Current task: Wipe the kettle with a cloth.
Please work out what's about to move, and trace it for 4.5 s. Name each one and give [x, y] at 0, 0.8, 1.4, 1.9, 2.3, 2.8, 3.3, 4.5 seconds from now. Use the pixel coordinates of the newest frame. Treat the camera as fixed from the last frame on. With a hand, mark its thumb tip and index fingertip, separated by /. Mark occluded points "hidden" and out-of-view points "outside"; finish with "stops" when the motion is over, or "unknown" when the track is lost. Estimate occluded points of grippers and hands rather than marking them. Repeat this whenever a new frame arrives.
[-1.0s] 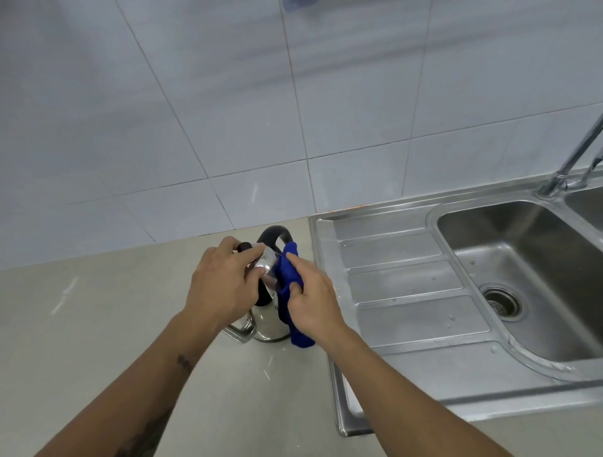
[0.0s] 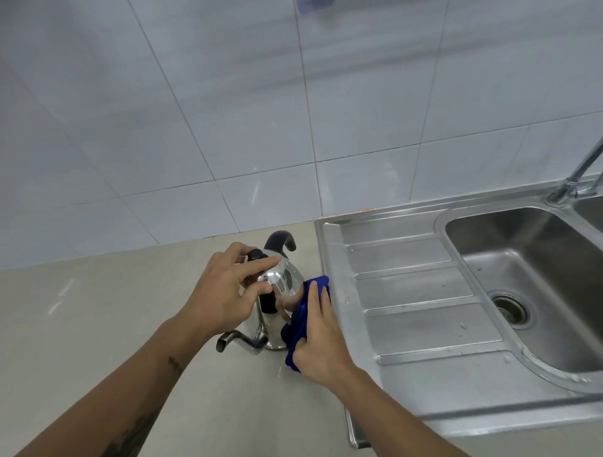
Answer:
stainless steel gooseneck kettle: [276, 302] [275, 303] [277, 304] [272, 310] [273, 311] [274, 316] [265, 332] [259, 331]
blue cloth: [300, 320] [301, 307] [315, 318] [297, 297] [316, 330] [326, 346] [317, 353] [281, 376]
left hand: [265, 284]/[276, 258] [263, 289]/[272, 257] [265, 297]/[270, 262] [270, 299]/[267, 265] [264, 310]/[263, 265] [269, 308]/[270, 265] [276, 315]/[269, 267] [256, 311]/[263, 274]
right hand: [296, 348]/[312, 281] [307, 319]/[305, 270] [321, 303]/[297, 279] [306, 282]/[285, 250] [321, 317]/[290, 295] [336, 338]/[314, 299] [332, 349]/[340, 297] [290, 375]/[291, 341]

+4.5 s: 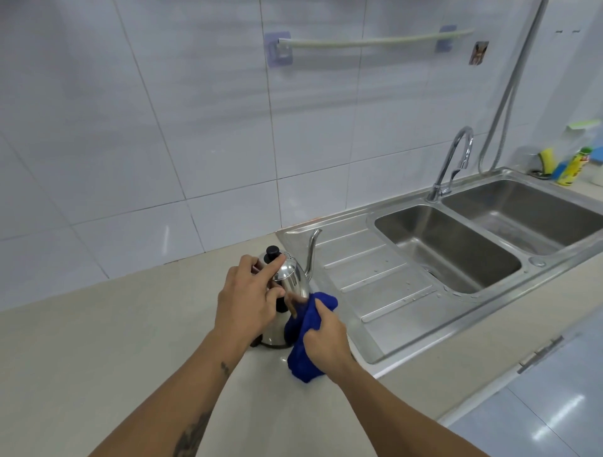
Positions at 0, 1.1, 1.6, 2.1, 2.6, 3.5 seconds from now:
stainless steel gooseneck kettle: [284, 301] [285, 292] [284, 293] [276, 293] [276, 290] [244, 239]
blue cloth: [305, 337] [347, 308] [353, 306] [352, 312] stops
left hand: [278, 285]/[279, 253] [266, 302]/[276, 252] [265, 293]/[277, 251] [237, 298]/[242, 264] [228, 289]/[247, 265] [202, 239]/[217, 220]
right hand: [312, 335]/[305, 309] [349, 329]/[353, 296] [339, 332]/[349, 301] [318, 284]/[327, 265] [316, 262]/[311, 260] [277, 222]/[272, 220]

